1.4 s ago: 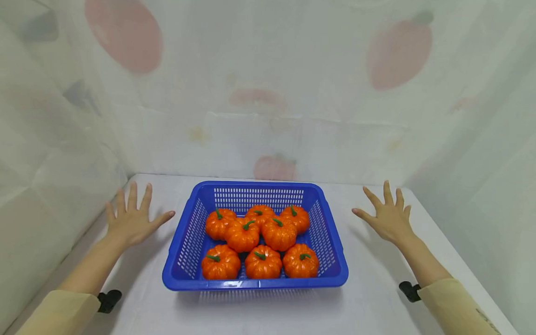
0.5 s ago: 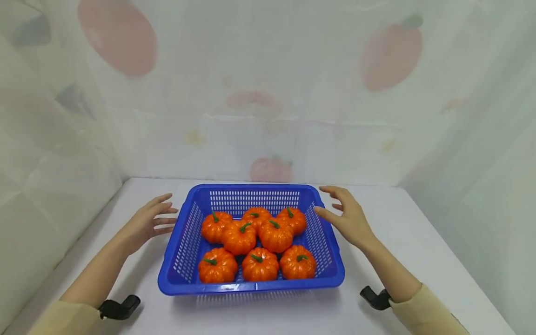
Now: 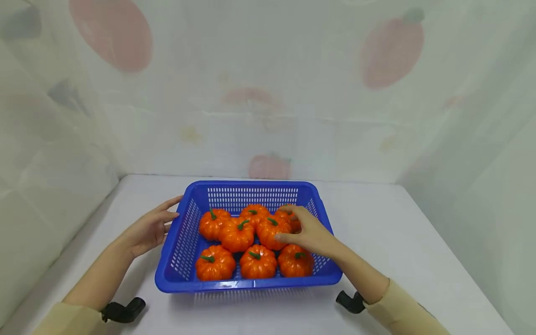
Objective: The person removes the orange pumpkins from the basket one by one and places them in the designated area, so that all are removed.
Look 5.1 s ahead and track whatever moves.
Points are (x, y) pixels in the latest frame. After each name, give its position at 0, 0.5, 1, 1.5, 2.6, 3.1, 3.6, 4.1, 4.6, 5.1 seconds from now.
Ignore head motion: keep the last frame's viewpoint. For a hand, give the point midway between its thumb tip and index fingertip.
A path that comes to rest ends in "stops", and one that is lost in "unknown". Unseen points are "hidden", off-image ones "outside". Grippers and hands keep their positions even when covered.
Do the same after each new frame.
small orange pumpkin: (273, 233) (273, 233) (274, 232) (276, 228) (306, 191) (325, 179) (337, 186) (338, 193) (337, 199) (334, 202)
right hand: (271, 223) (269, 228) (269, 229) (271, 225) (306, 189) (326, 177) (337, 183) (337, 191) (335, 197) (334, 200)

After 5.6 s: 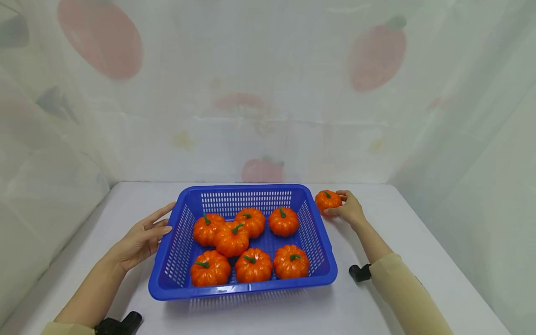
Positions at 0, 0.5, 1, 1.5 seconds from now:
right hand: (327, 202) (331, 197) (333, 177) (308, 167)

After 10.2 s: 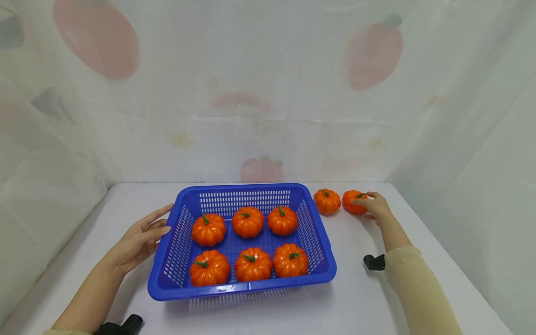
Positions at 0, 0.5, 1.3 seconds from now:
right hand: (357, 197) (364, 186) unknown

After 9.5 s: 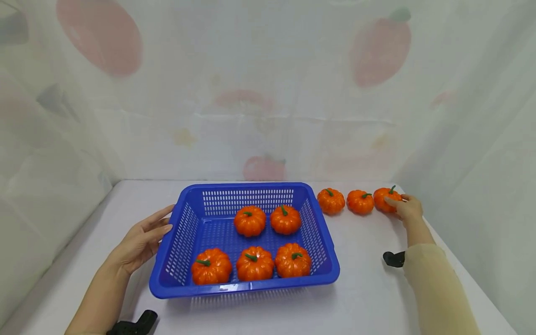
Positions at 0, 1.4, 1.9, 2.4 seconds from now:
right hand: (392, 197) (395, 196) (390, 171) (339, 148)

